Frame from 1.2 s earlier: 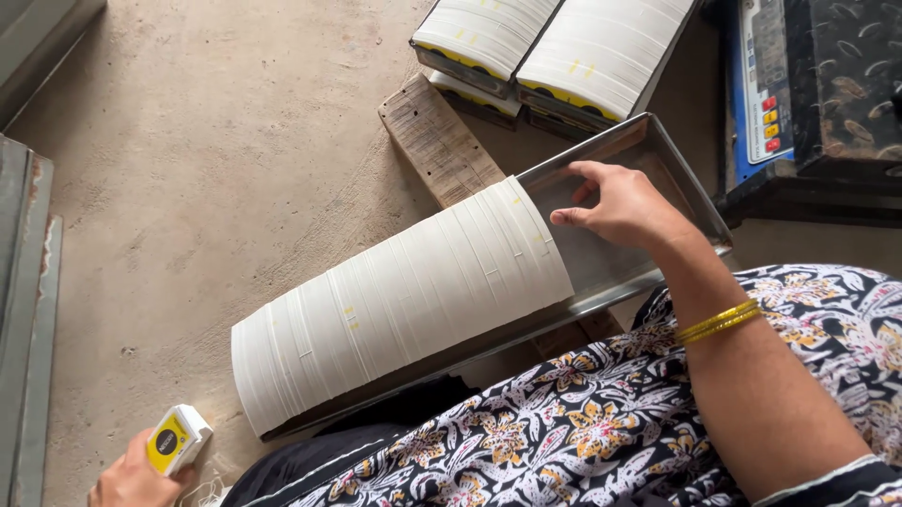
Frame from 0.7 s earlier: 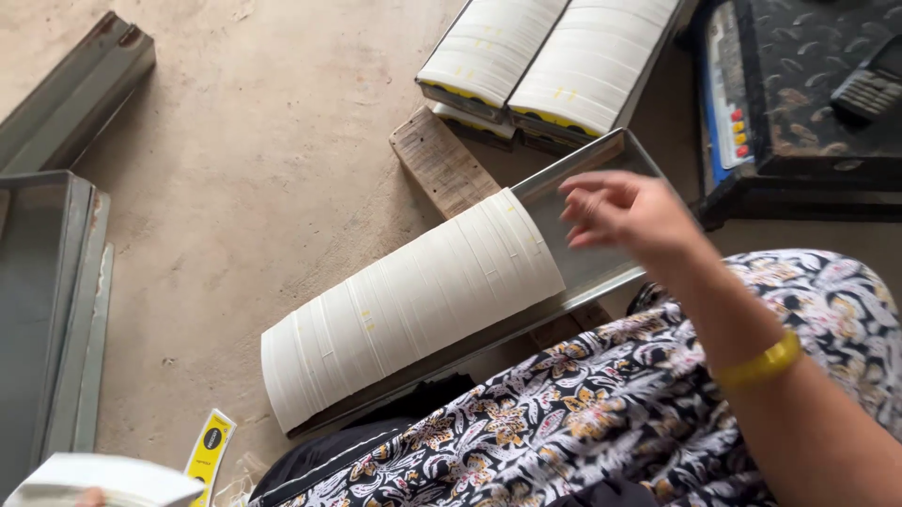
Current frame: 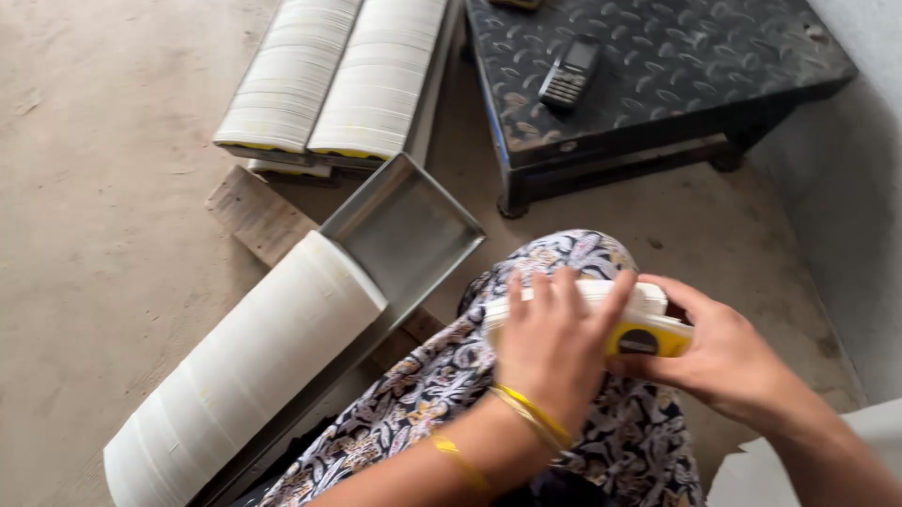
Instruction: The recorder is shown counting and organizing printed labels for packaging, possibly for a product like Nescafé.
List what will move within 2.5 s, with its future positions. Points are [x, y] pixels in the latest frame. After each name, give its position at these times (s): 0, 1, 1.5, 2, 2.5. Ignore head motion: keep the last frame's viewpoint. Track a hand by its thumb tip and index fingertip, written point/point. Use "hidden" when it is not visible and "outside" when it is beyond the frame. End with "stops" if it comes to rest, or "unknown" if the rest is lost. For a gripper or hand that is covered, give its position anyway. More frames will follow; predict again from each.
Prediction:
stack of yellow and white printed labels: [592, 317] [594, 314] [609, 309] [615, 313] [642, 320]
left hand: [599, 339]/[615, 263] [566, 337]/[592, 260] [529, 350]/[512, 273] [665, 370]/[697, 278] [610, 345]/[669, 262]
right hand: [615, 364]/[631, 284] [606, 339]/[626, 257] [587, 350]/[621, 258] [621, 345]/[641, 270] [827, 333]/[727, 248]

